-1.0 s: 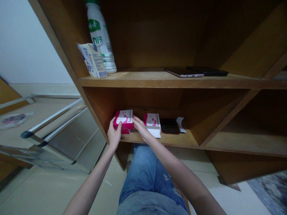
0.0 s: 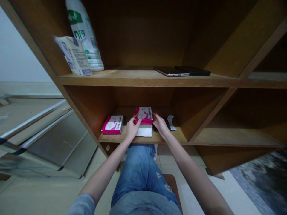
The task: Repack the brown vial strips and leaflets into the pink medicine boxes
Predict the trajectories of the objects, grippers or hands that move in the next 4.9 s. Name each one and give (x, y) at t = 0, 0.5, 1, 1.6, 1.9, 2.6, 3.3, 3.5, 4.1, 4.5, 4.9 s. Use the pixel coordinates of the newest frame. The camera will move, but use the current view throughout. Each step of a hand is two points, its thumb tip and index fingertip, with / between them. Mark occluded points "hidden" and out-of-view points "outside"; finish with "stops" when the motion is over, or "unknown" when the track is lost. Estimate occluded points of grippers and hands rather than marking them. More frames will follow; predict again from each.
left hand: (141, 119)/(139, 114) (139, 120)/(138, 114) (138, 119)/(138, 114) (138, 120)/(138, 114) (139, 122)/(138, 114) (138, 127)/(137, 117) (140, 128)/(139, 120) (139, 129)/(140, 122) (139, 129)/(134, 122) stops
right hand: (155, 114)/(152, 113) (150, 119)/(151, 111) (148, 119)/(148, 112) (148, 119)/(149, 112) (149, 120)/(149, 113) (148, 120)/(150, 113) (147, 130)/(149, 119) (147, 124)/(150, 116) (156, 124)/(154, 121) (151, 124)/(150, 122) (145, 122)/(144, 122)

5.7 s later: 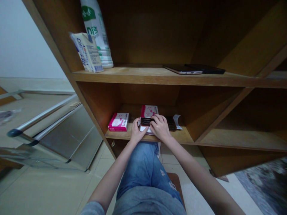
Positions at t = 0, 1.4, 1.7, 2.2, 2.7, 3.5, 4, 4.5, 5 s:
brown vial strip: (148, 121) (148, 124) (148, 124) (149, 125) (149, 125) (153, 134) (163, 138) (171, 120) (167, 118)
right hand: (150, 124)/(151, 124) (149, 128)/(147, 120) (151, 128)/(148, 121) (151, 131)/(148, 122) (152, 129)/(148, 122) (159, 142)/(154, 136) (169, 149)/(165, 140) (176, 129)/(174, 121) (172, 124)/(169, 118)

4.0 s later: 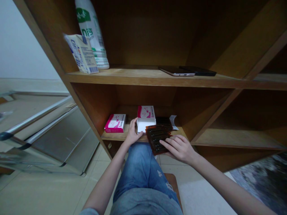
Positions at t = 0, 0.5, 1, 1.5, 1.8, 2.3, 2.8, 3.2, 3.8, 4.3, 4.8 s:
brown vial strip: (159, 139) (167, 121) (164, 118) stops
right hand: (165, 149)/(160, 141) (172, 129)/(170, 122) (168, 125)/(165, 118) (165, 127)/(164, 119) (165, 127)/(164, 119) (163, 126)/(163, 118) (142, 126)/(141, 120) (140, 120)/(142, 122) (139, 119)/(142, 118) (139, 119)/(140, 117) (143, 127)/(142, 124)

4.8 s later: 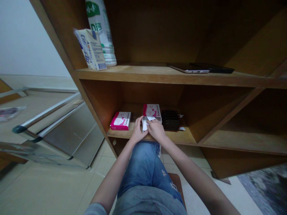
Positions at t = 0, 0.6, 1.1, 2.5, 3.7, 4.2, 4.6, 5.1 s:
white folded leaflet: (150, 119) (179, 111) (183, 118) (183, 125) (182, 124) (181, 126) (185, 128) (184, 129)
right hand: (148, 125)/(147, 122) (183, 127)/(178, 125) (187, 127)/(185, 127) (180, 131)/(180, 129) (187, 119)/(182, 112) (184, 118)/(182, 118) (188, 120)/(186, 121) (187, 121)/(186, 121)

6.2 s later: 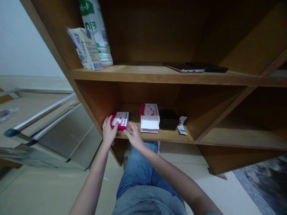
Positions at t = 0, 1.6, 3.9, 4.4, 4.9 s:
pink and white medicine box: (120, 121) (152, 107) hidden (148, 106) (148, 106)
left hand: (117, 122)/(113, 115) (146, 109)/(147, 107) unknown
right hand: (124, 130)/(127, 121) (156, 108)/(154, 104) (168, 111)/(171, 107) (151, 110)/(150, 105) (150, 109)/(150, 106)

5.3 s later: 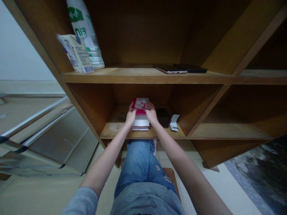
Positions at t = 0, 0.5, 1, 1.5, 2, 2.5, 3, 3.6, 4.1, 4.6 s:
left hand: (136, 109)/(134, 101) (137, 111)/(136, 101) (136, 121)/(138, 117) (138, 120)/(140, 112) (136, 122)/(129, 112) stops
right hand: (144, 108)/(143, 105) (144, 112)/(143, 104) (144, 122)/(146, 107) (146, 111)/(147, 107) (155, 111)/(152, 109) (143, 111)/(143, 111) (143, 111)/(142, 111) (143, 115)/(139, 110) (142, 119)/(138, 114) (141, 122)/(137, 115)

